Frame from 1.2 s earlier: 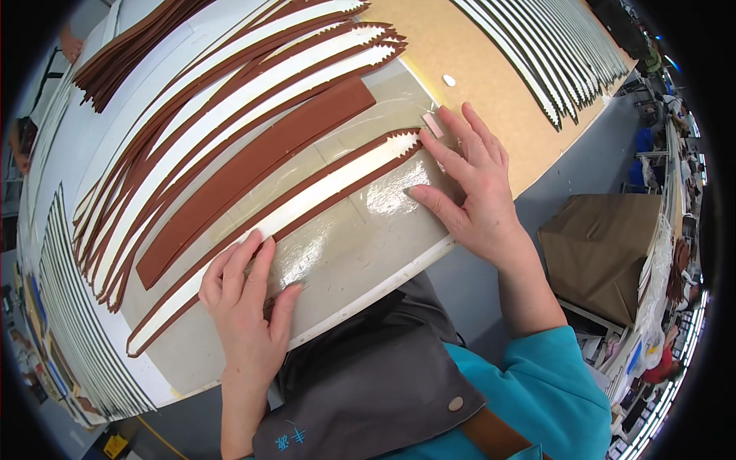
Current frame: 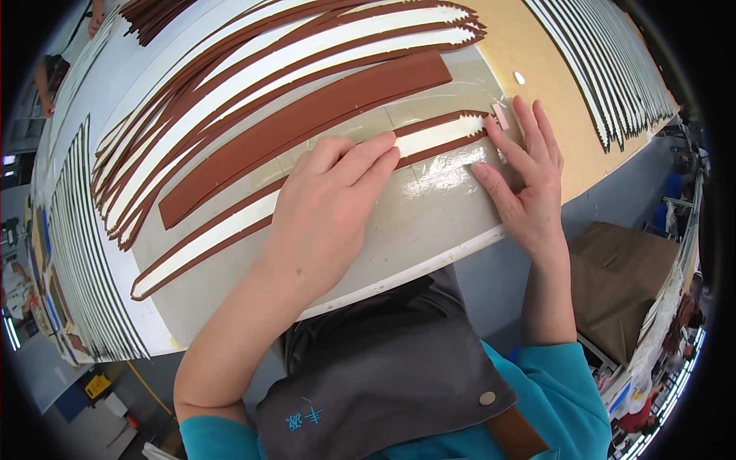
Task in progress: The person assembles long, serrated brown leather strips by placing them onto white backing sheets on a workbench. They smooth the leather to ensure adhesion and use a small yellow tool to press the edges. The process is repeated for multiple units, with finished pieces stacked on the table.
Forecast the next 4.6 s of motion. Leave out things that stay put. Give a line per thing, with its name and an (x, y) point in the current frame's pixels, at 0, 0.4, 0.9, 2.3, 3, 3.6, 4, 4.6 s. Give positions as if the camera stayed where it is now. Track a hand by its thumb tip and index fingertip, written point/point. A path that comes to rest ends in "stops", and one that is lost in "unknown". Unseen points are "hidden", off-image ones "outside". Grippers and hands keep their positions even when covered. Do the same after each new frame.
brown leather strap with white backing: (308, 186) (313, 192) (314, 170) (279, 167) (270, 180) (266, 199) (255, 210) (258, 215)
left hand: (355, 194)/(389, 159) (363, 191)/(393, 157) (374, 189)/(399, 157) (357, 178)/(360, 149) (341, 187)/(347, 157) (336, 191)/(347, 166) (328, 194)/(343, 170) (307, 200)/(302, 183)

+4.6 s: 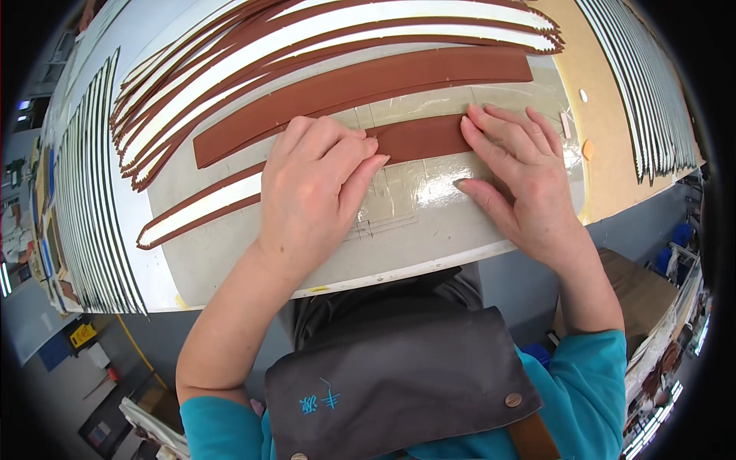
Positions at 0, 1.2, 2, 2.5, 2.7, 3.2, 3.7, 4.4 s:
brown leather strap with white backing: (287, 175) (296, 157) (303, 167) (305, 169) (304, 169) (317, 154) stops
small yellow tool: (589, 149) (589, 149) (589, 149) (589, 149) (589, 149) (589, 149) (590, 142) (389, 119)
left hand: (370, 161)/(371, 141) (385, 144)/(382, 121) (366, 173)/(386, 147) (354, 199)/(378, 157) (355, 210)/(375, 164) (359, 203)/(372, 159) (375, 206)/(388, 159) (380, 206)/(385, 162)
right hand: (471, 186)/(467, 123) (470, 136)/(454, 104) (473, 185)/(474, 143) (477, 181)/(474, 143) (481, 179)/(475, 141) (587, 151)/(596, 135) (583, 139)/(590, 132) (394, 109)/(402, 102)

